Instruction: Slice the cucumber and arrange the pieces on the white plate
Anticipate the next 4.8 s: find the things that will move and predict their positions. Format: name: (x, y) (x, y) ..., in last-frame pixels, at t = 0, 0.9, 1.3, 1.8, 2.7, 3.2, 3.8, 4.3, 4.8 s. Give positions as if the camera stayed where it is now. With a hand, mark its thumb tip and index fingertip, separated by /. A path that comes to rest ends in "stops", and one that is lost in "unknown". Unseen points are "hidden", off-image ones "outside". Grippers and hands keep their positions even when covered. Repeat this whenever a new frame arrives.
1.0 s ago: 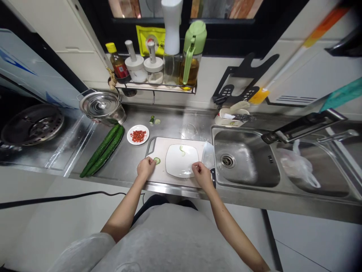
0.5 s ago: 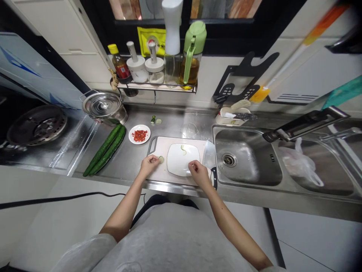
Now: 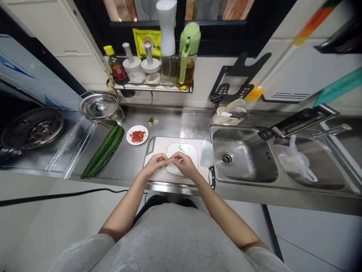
thin cucumber slice: (169, 160) (172, 160) (173, 158) (176, 159) (179, 156) (181, 148) stops
left hand: (170, 161)/(167, 161) (175, 159)/(172, 163) (175, 158)/(172, 163) (177, 158)/(174, 157) (180, 157)/(176, 152) (179, 151)/(179, 147) (177, 149)/(179, 147) (178, 148)/(177, 147) (181, 147)/(178, 148)
right hand: (172, 159)/(171, 159) (177, 160)/(176, 160) (177, 159)/(177, 160) (178, 159)/(179, 159) (182, 157)/(183, 156) (186, 147)/(183, 148) (185, 146)/(183, 147) (189, 144)/(188, 144) (187, 148)/(188, 147)

